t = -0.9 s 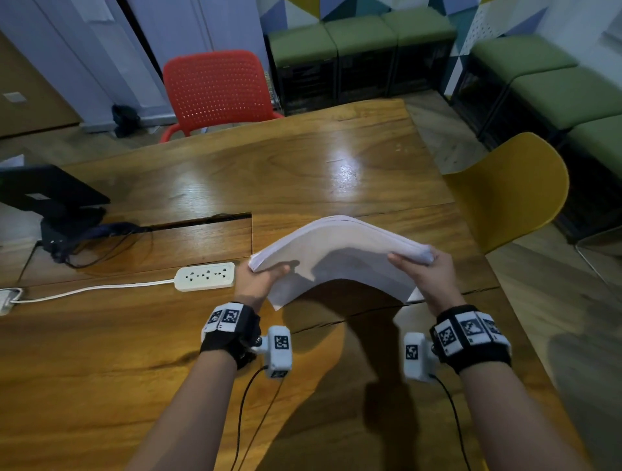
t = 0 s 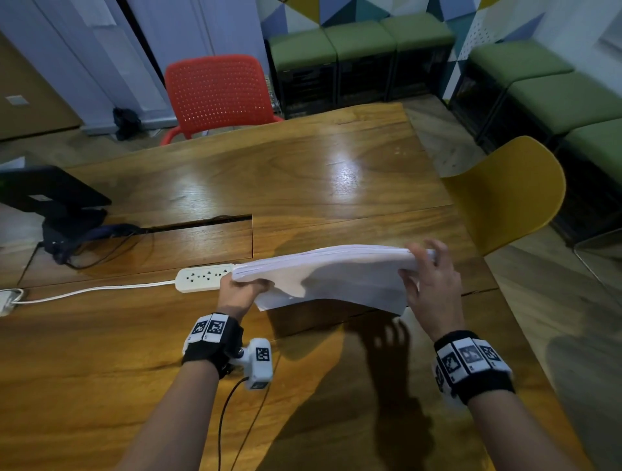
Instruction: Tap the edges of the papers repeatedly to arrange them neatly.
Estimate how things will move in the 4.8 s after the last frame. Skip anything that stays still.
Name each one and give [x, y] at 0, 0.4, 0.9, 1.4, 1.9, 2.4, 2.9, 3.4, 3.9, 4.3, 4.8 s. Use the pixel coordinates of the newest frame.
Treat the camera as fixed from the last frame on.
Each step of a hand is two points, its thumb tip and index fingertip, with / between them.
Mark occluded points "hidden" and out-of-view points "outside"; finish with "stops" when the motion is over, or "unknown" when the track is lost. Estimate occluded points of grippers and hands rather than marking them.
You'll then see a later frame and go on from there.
stack of white papers: [330, 275] [329, 280] [350, 236] [357, 214] [352, 245] [352, 249] [365, 256] [380, 235] [346, 263] [344, 262] [349, 274]
left hand: [266, 289]/[267, 272] [266, 275]/[271, 265] [289, 228]/[285, 222] [300, 220]/[296, 206] [305, 218]/[298, 207] [290, 218]/[296, 203] [350, 216]/[346, 199] [271, 258]/[267, 253] [280, 260]/[279, 253] [262, 250]/[267, 237] [285, 289]/[277, 276]
right hand: [404, 273]/[406, 248] [412, 268]/[407, 264] [401, 242]/[397, 245] [394, 234]/[396, 224] [385, 227]/[389, 211] [436, 218]/[416, 199] [375, 225]/[381, 216] [438, 218]/[441, 201] [416, 253]/[415, 247] [430, 241]/[423, 233] [410, 271]/[411, 259]

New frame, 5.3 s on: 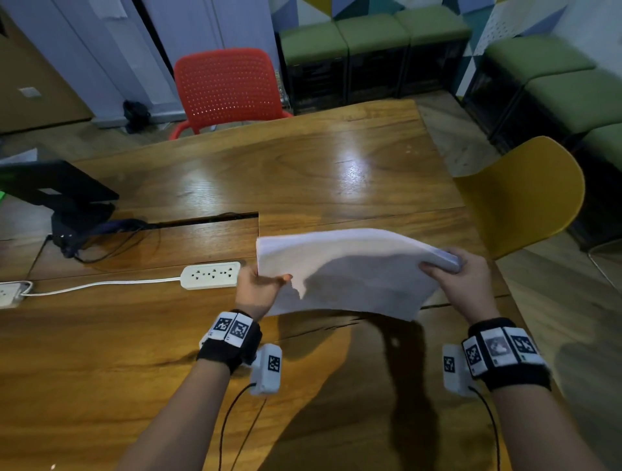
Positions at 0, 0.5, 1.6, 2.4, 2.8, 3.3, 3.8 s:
stack of white papers: [354, 273] [356, 278] [360, 268] [357, 263] [358, 259] [358, 242] [343, 258]
left hand: [289, 279]/[282, 268] [304, 267]/[305, 260] [291, 236]/[288, 214] [305, 255]/[290, 224] [310, 264]/[304, 244] [317, 275]/[312, 272] [315, 268]/[308, 260]
right hand: [421, 266]/[429, 257] [386, 250]/[387, 264] [428, 225]/[420, 211] [393, 255]/[406, 210] [388, 258]/[395, 235] [383, 277]/[384, 267] [388, 282]/[385, 274]

